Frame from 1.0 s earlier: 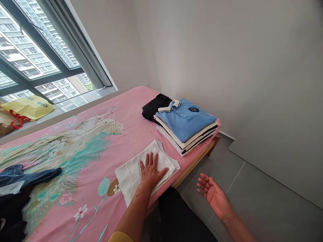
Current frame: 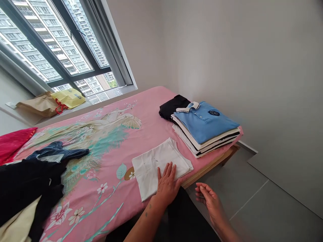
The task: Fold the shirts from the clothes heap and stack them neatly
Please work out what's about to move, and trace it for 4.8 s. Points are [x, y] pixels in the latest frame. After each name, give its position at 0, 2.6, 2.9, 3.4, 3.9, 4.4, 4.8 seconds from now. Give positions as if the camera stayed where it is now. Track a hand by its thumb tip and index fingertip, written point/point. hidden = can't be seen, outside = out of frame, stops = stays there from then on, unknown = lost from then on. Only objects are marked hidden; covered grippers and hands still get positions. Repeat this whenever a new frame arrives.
white T-shirt with black lettering: [159, 167] [142, 164] [144, 173] [144, 174] [144, 175] stops
left hand: [179, 179]/[176, 165] [134, 193]/[138, 184] [133, 200]/[136, 197] [129, 209]/[131, 206] [129, 206]/[129, 213] [118, 213]/[122, 212] [142, 181]/[138, 171]
right hand: [200, 185]/[197, 185] [143, 153]/[150, 146] [161, 174]/[166, 165] [163, 184]/[166, 180] [164, 183]/[169, 189] [167, 182]/[168, 180] [147, 176]/[149, 163]

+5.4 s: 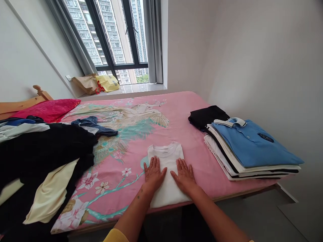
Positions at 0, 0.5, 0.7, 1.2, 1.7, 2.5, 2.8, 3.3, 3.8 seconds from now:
left hand: [164, 168]/[158, 158] [161, 163]/[154, 154] [161, 159]/[153, 150] [162, 159]/[153, 151] [153, 187]/[149, 174] [155, 205]/[153, 208] [157, 205]/[153, 210] [155, 205]/[152, 211] [157, 201]/[152, 206]
right hand: [172, 170]/[178, 159] [172, 165]/[178, 155] [170, 161]/[175, 151] [171, 158]/[177, 149] [194, 188]/[196, 175] [198, 202]/[196, 197] [194, 194]/[195, 199] [192, 194]/[194, 199] [192, 192]/[194, 196]

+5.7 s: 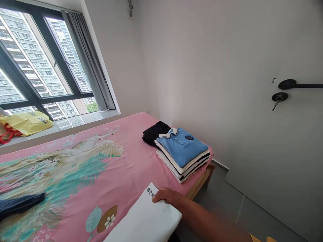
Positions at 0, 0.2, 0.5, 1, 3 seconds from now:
white T-shirt with black lettering: [144, 222] [152, 169] [174, 132] [180, 140] hidden
right hand: [155, 199]/[151, 199] [165, 144]/[161, 145] [186, 123]/[181, 123] [191, 132]/[190, 133] outside

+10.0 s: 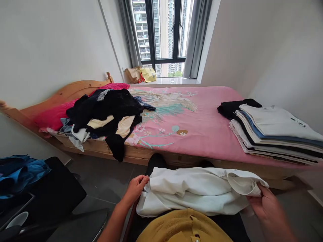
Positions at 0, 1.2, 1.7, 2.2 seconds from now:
plain white shirt: [199, 191] [246, 189] [179, 133] [179, 133]
left hand: [149, 175]/[148, 183] [163, 163]/[167, 164] [150, 155]/[151, 154] unknown

